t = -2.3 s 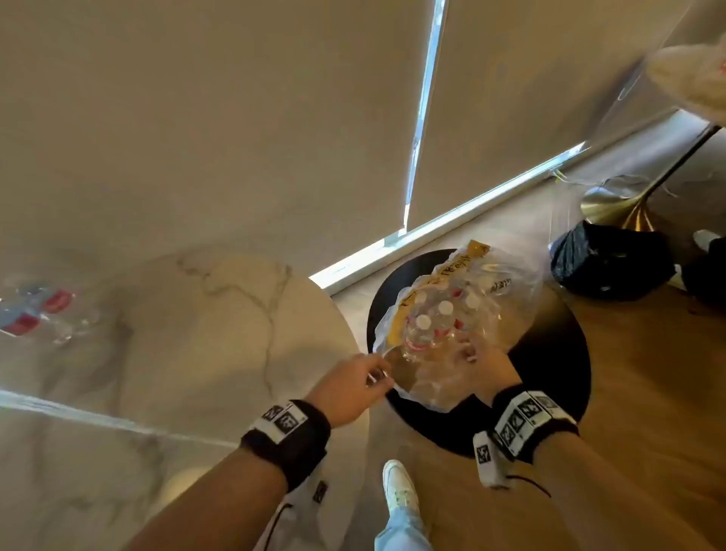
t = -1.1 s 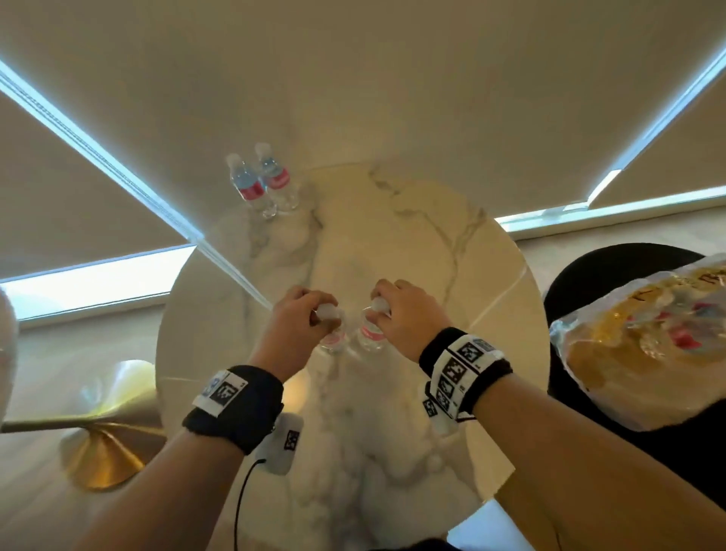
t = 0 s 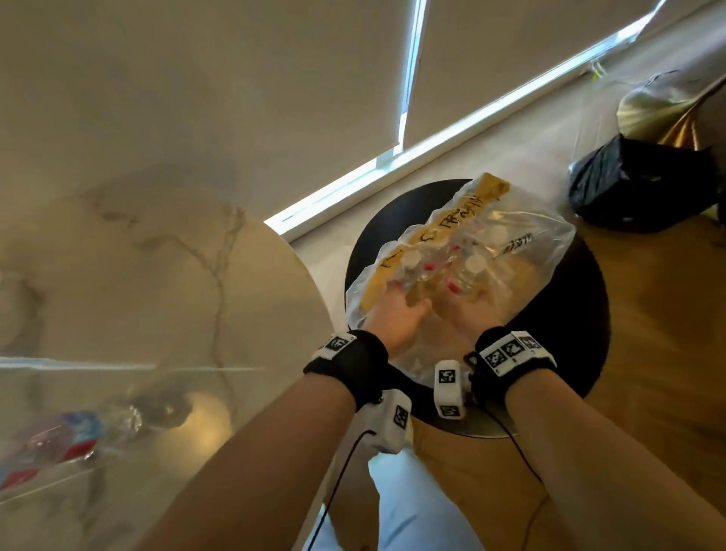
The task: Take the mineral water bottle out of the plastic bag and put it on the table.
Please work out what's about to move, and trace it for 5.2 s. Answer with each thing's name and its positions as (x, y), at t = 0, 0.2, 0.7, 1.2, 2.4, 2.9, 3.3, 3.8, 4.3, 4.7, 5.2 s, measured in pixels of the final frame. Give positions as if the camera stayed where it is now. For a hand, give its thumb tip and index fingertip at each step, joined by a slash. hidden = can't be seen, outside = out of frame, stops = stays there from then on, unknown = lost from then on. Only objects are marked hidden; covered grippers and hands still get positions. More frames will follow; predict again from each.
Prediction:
small water bottle: (411, 273) (412, 263) (345, 325) (93, 474) hidden hidden (91, 479) stops
small water bottle: (466, 276) (466, 273) (397, 316) (165, 441) stops
small water bottle: hidden hidden hidden hidden hidden (421, 302) (251, 447) (73, 550) (78, 544) stops
small water bottle: hidden hidden hidden hidden hidden (458, 288) (322, 412) (145, 517) stops
left hand: (434, 300)/(424, 284) (443, 270)/(431, 259) (373, 342)/(349, 302) (126, 480)/(102, 443) (461, 254)/(445, 259) (434, 309)/(420, 277) (274, 469)/(248, 413) outside/(68, 515) outside (442, 293)/(440, 291) (464, 256)/(462, 263)
right hand: (441, 297)/(460, 297) (435, 278)/(458, 267) (370, 340)/(391, 306) (131, 489)/(144, 434) (457, 256)/(462, 265) (438, 302)/(456, 288) (300, 448)/(311, 396) outside/(131, 488) (331, 384)/(342, 388) (468, 266)/(459, 270) (474, 241)/(475, 246)

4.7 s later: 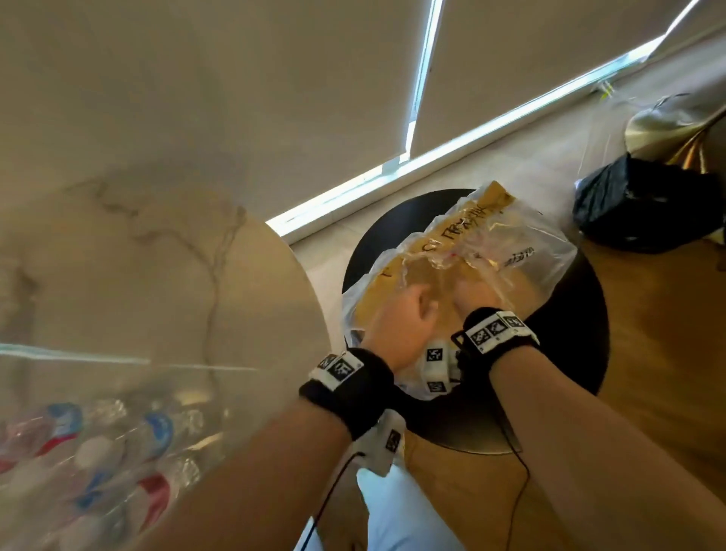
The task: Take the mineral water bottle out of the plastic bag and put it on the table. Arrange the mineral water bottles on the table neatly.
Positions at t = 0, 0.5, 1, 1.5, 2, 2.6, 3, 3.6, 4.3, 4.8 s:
clear plastic bag with yellow stripe: (459, 273) (459, 273) (460, 274) (454, 309) (451, 285) (474, 257) stops
small water bottle: (57, 426) (57, 426) (57, 426) (57, 426) (57, 426) (57, 426) (57, 426) (41, 404) (23, 376) outside
small water bottle: hidden hidden (431, 259) (426, 298) (434, 307) (325, 311) (221, 347) (234, 364) stops
small water bottle: hidden hidden (472, 267) (459, 301) (459, 287) (399, 290) (265, 330) (273, 336) stops
left hand: (438, 302)/(436, 299) (463, 266)/(461, 273) (451, 271)/(447, 274) (444, 311)/(430, 303) (436, 329)/(442, 289) (353, 323)/(316, 283) (240, 358)/(203, 341) outside outside outside
right hand: (466, 276)/(457, 280) (473, 252)/(474, 256) (456, 281)/(461, 285) (442, 328)/(449, 322) (447, 313)/(433, 288) (375, 322)/(375, 273) (243, 368)/(245, 325) outside outside outside

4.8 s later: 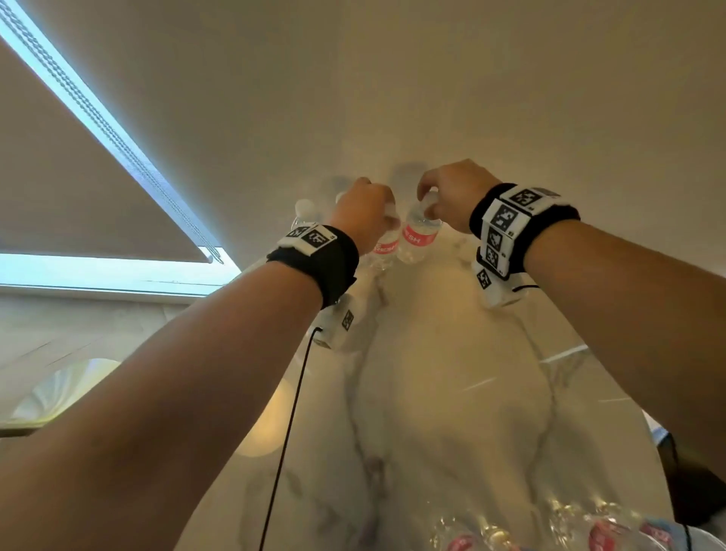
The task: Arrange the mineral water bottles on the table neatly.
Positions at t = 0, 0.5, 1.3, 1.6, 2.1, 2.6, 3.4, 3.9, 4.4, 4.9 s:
small water bottle: (456, 536) (456, 536) (456, 536) (472, 522) (360, 286) (345, 264) stops
small water bottle: (501, 540) (501, 540) (501, 540) (501, 540) (501, 540) (501, 540) (501, 540) (501, 540) outside (477, 388)
small water bottle: hidden hidden hidden outside (318, 286) (310, 269) (311, 270) (306, 261) stops
small water bottle: outside outside outside outside outside outside outside outside outside (435, 439)
left hand: (397, 221)/(391, 207) (396, 220)/(378, 195) outside outside (321, 268)/(312, 256) (319, 244)/(296, 241) (317, 244)/(294, 242) (367, 395)/(357, 366) outside (445, 435)/(432, 398)
right hand: (427, 212)/(423, 199) (416, 230)/(416, 195) outside outside/(474, 518) (355, 267)/(364, 259) (330, 242)/(350, 231) (328, 242)/(347, 221) outside/(511, 505) outside (515, 398)/(487, 387)

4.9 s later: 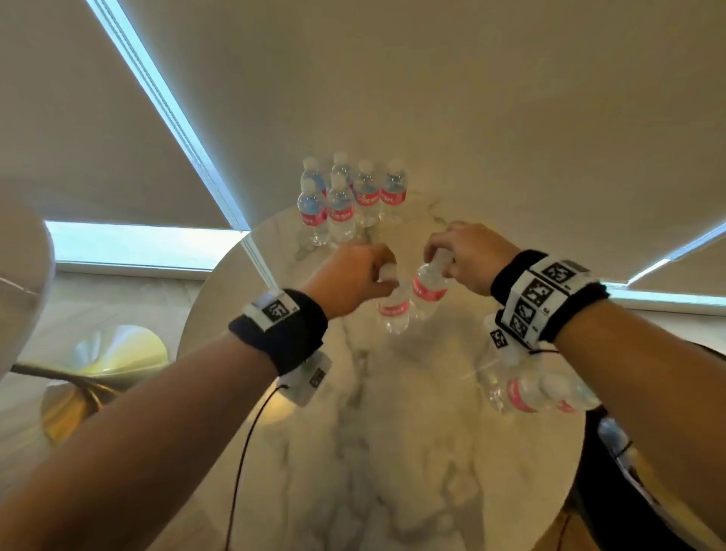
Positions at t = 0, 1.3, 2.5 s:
small water bottle: (430, 284) (394, 209) (394, 209)
small water bottle: (394, 300) (370, 213) (392, 208)
small water bottle: (531, 394) (531, 394) (476, 297)
small water bottle: (573, 395) (573, 395) (532, 316)
left hand: (396, 285)/(390, 267) (380, 197)/(373, 175) (499, 288)/(491, 270)
right hand: (443, 266)/(426, 262) (409, 208)/(404, 195) (558, 295)/(553, 284)

